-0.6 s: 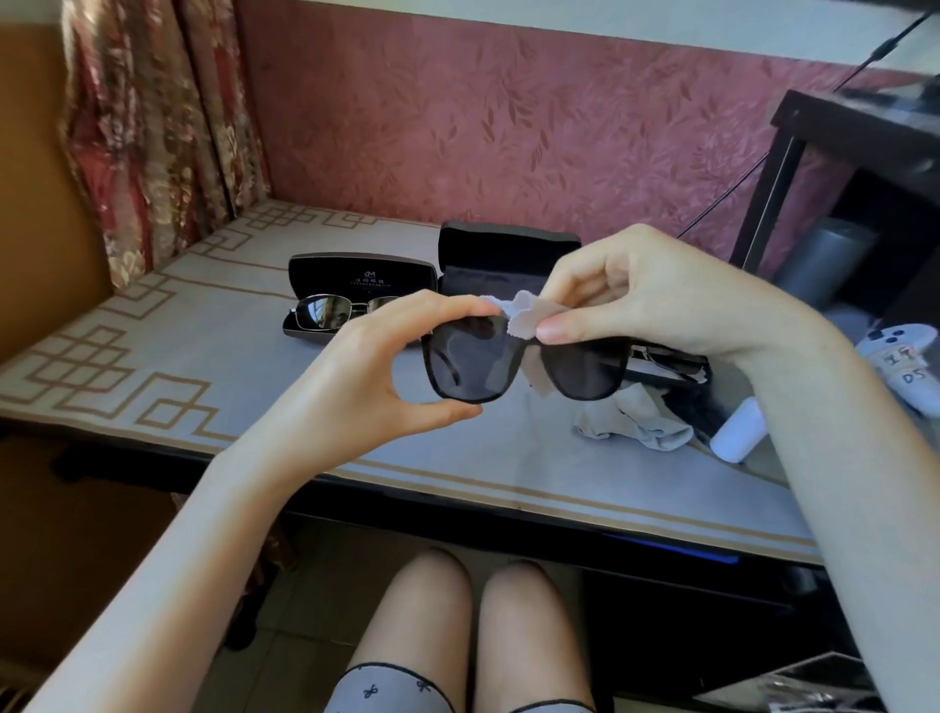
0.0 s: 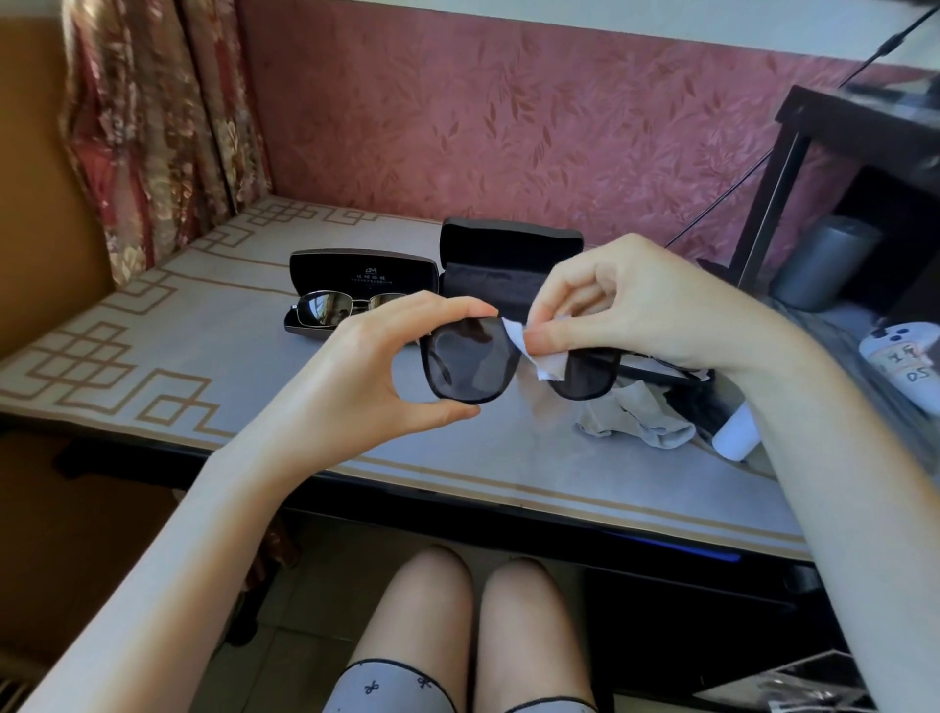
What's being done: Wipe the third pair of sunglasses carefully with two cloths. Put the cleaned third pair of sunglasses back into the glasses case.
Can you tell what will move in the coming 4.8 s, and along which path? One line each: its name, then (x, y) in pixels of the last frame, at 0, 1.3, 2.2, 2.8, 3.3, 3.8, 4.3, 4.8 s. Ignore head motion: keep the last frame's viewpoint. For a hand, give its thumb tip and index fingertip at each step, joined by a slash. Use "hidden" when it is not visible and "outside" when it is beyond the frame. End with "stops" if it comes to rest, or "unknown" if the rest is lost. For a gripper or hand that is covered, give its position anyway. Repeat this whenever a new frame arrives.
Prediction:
black-framed sunglasses: (520, 353) (520, 341) (520, 352) (520, 351) (518, 352) (495, 327) (465, 300) (494, 317)
small white cleaning cloth: (540, 353) (545, 309) (535, 351) (535, 352) (545, 347) (609, 278) (551, 429) (551, 429)
left hand: (480, 411)/(495, 309) (475, 405)/(487, 304) (487, 412)/(499, 306) (487, 410)/(499, 306) (481, 414)/(494, 311) (458, 405)/(458, 294) (433, 376)/(426, 263) (456, 387)/(462, 278)
right hand: (520, 348)/(528, 340) (545, 285)/(543, 296) (506, 320)/(509, 337) (504, 335)/(512, 344) (537, 332)/(543, 331) (621, 272)/(615, 274) (594, 307)/(575, 302) (594, 285)/(574, 279)

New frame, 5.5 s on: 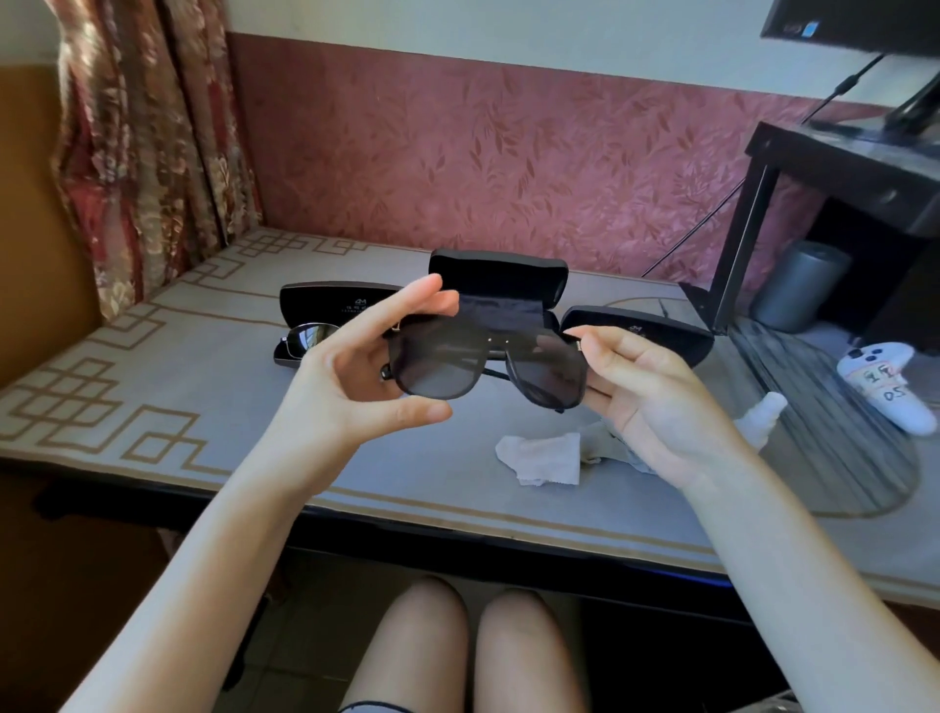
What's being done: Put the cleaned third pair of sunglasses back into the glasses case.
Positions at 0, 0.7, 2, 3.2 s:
black-framed sunglasses: (489, 354) (490, 364) (489, 364) (481, 316)
left hand: (460, 419)/(445, 288) (363, 322)/(408, 316) (409, 330)/(427, 323) (465, 408)/(468, 383)
right hand: (586, 342)/(561, 333) (590, 349)/(566, 342) (493, 356)/(495, 360) (502, 300)/(495, 309)

